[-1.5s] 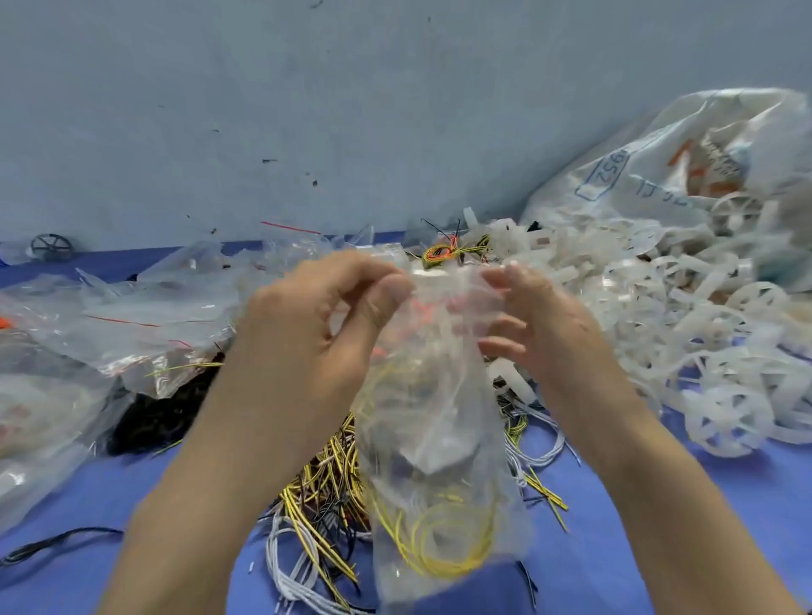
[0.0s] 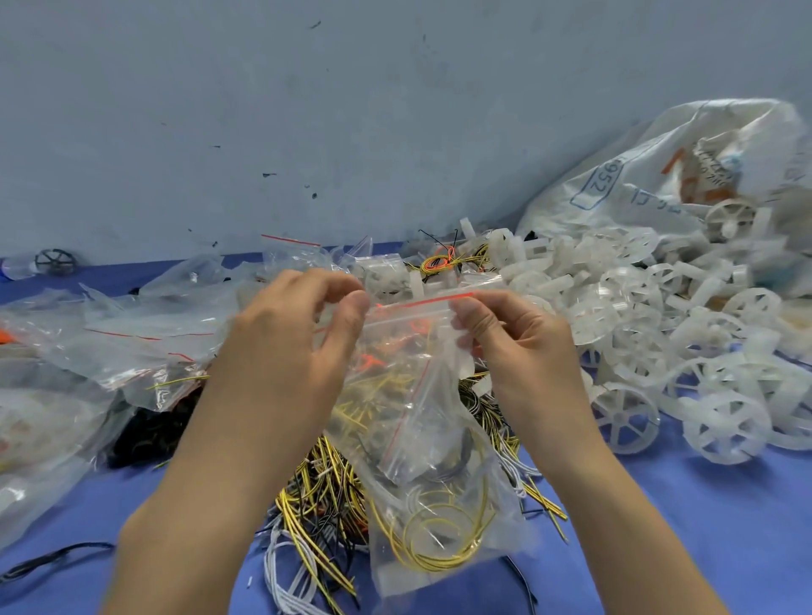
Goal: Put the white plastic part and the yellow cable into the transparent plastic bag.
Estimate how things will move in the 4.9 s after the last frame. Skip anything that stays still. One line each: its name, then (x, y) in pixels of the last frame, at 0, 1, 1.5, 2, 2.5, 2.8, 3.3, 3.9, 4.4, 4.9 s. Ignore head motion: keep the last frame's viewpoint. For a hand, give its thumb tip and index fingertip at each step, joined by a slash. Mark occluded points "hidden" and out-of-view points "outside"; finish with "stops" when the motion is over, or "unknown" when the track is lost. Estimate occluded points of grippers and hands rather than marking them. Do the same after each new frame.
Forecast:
clear zip bag filled with parts and yellow cable: (425, 444) (453, 450) (440, 448) (458, 454) (450, 460) (455, 462) (447, 462) hidden hidden outside
left hand: (365, 296)/(369, 293) (420, 330)/(391, 366) (400, 301)/(385, 347) (441, 307)/(422, 347) (438, 323)/(427, 358) (394, 348)/(377, 384) (311, 357)/(290, 396) outside outside outside
right hand: (460, 300)/(448, 307) (449, 293)/(439, 306) (442, 308)/(425, 326) (447, 303)/(424, 315) (455, 292)/(443, 296) (482, 281)/(473, 284) (491, 271)/(480, 277) (270, 175)/(247, 169) (75, 101)/(3, 72) (164, 318)/(161, 306)

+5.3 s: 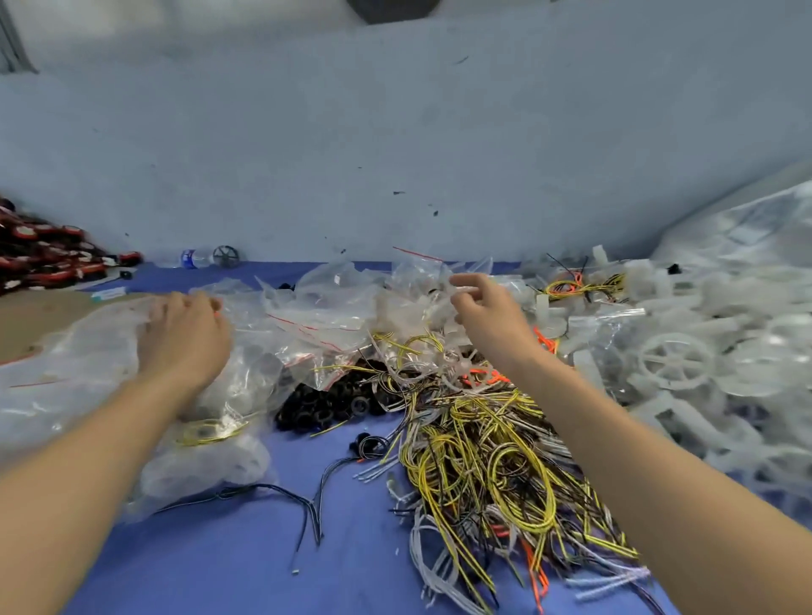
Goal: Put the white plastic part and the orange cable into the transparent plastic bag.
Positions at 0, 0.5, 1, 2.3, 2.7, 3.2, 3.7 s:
clear zip bag filled with parts and yellow cable: (216, 393) (303, 390) stops
clear zip bag with red seal line: hidden (322, 315) (404, 249) (685, 433) (710, 433) stops
left hand: (213, 314)/(204, 307) (348, 341)/(349, 331) (412, 156)/(425, 145) (550, 372)/(562, 399) (591, 362)/(596, 390) (577, 361)/(581, 397) (588, 388)/(589, 397)
right hand: (460, 292)/(447, 279) (539, 308)/(524, 293) (561, 292)/(548, 273) (581, 394)/(583, 384) (583, 411)/(587, 393) (596, 418)/(583, 419) (613, 407)/(607, 420)

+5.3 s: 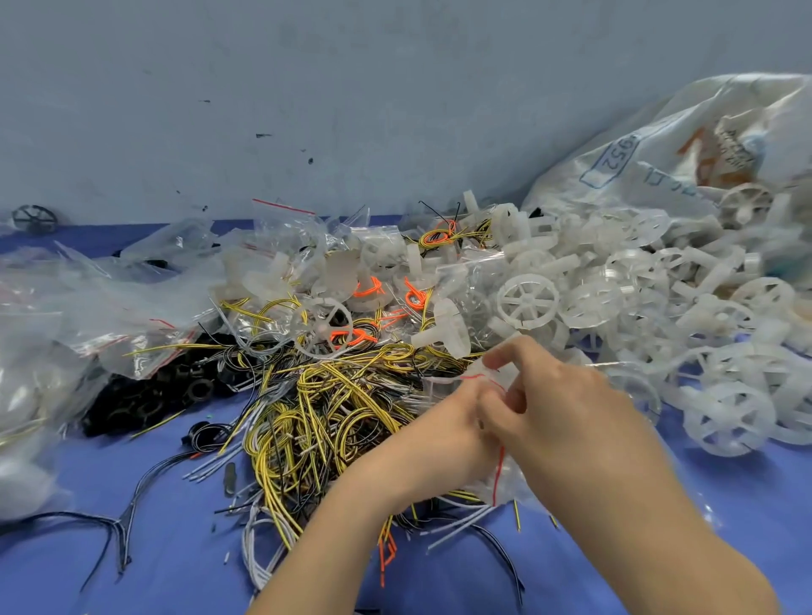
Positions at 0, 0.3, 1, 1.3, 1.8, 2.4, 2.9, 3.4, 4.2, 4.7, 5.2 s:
clear zip bag with red seal line: (584, 450) (582, 450) (559, 449) (563, 453) (523, 401) (513, 402) (515, 410) (531, 410) (534, 414) (540, 427) (542, 432)
white plastic spoked wheel with stem: (324, 328) (324, 328) (324, 328) (330, 325) (314, 292) (249, 331) (311, 325) (416, 376) hidden hidden (584, 445)
right hand: (474, 374)/(481, 350) (505, 377)/(481, 339) (513, 376)/(487, 365) (499, 365)/(474, 356) (507, 321)/(487, 298) (439, 349)/(426, 322) (461, 341)/(446, 321) (463, 333)/(463, 329) (410, 366)/(410, 358) (408, 369)/(407, 366) (440, 341)/(431, 323)

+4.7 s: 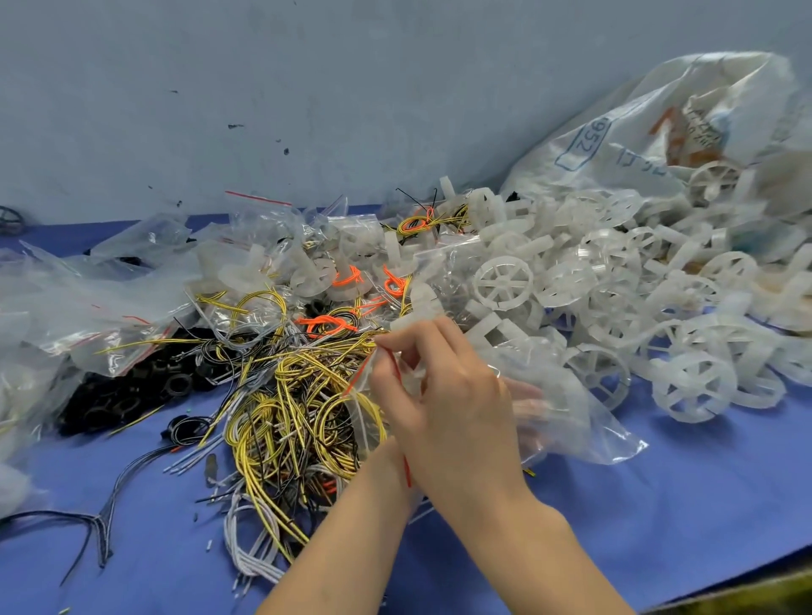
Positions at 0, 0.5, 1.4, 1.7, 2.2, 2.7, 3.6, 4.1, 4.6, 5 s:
clear zip bag with red seal line: (507, 399) (512, 405) (493, 392) (497, 396) (508, 400) (502, 407) (509, 423) (490, 416) (491, 419) (476, 424)
white plastic spoked wheel with stem: hidden (544, 412) (541, 409) (540, 408) (545, 414) (538, 426) (569, 459) (556, 438) (546, 432) (535, 447)
white plastic spoked wheel with stem: (231, 270) (231, 270) (251, 261) (310, 257) (388, 376) hidden hidden hidden hidden (511, 392)
right hand: (377, 349)/(378, 347) (411, 322)/(402, 305) (416, 308)/(401, 304) (424, 312)/(408, 311) (418, 323)/(405, 320) (372, 342)/(370, 333) (353, 355)/(337, 342) (365, 359)/(350, 351) (413, 329)/(396, 320) (342, 368)/(335, 359)

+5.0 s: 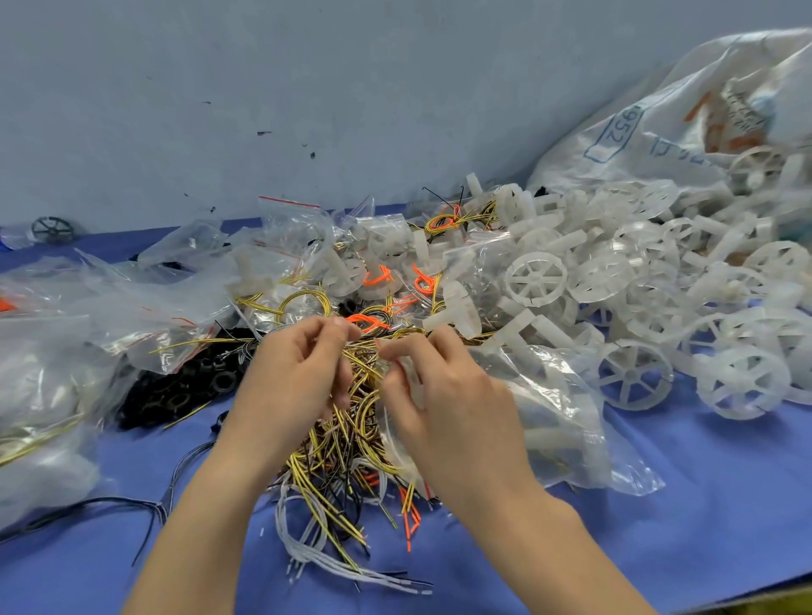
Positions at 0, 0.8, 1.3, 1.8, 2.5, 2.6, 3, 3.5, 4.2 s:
clear zip bag with red seal line: (520, 418) (520, 416) (523, 406) (520, 400) (518, 413) (520, 414) (521, 416) (527, 414) (527, 411)
coiled yellow cable: (381, 437) (381, 437) (381, 437) (390, 430) (345, 353) (370, 375) (406, 381) (423, 358) (432, 343)
left hand: (340, 319)/(363, 337) (319, 355)/(326, 350) (356, 354)/(364, 346) (394, 386)/(401, 376) (327, 307)/(349, 296) (357, 329)/(384, 317) (403, 340)/(408, 311) (470, 403)/(414, 273) (457, 377)/(431, 288)
right hand: (387, 364)/(378, 356) (442, 353)/(433, 347) (474, 327)/(457, 318) (483, 325)/(465, 313) (440, 347)/(405, 332) (434, 354)/(400, 349) (420, 351)/(421, 377) (447, 327)/(434, 356) (461, 312)/(437, 328)

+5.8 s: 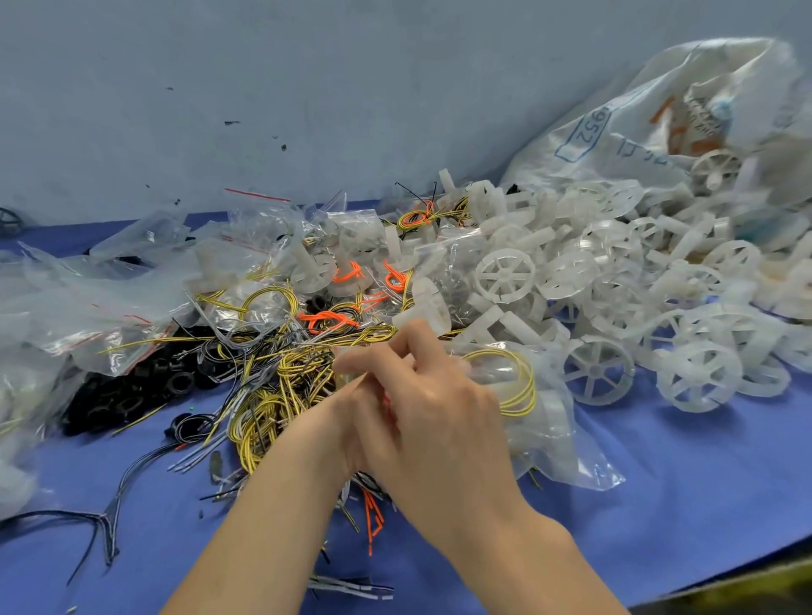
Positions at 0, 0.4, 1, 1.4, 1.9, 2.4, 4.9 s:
clear zip bag with red seal line: (495, 412) (494, 409) (482, 409) (472, 411) (471, 410) (471, 407) (499, 415)
white plastic spoked wheel with stem: (553, 434) (558, 437) (552, 444) (541, 450) (539, 447) (540, 444) (560, 445)
right hand: (363, 377)/(336, 357) (362, 370)/(334, 359) (415, 339)/(384, 332) (399, 344)/(368, 341) (403, 341)/(371, 338) (402, 341)/(370, 340) (381, 353)/(344, 351)

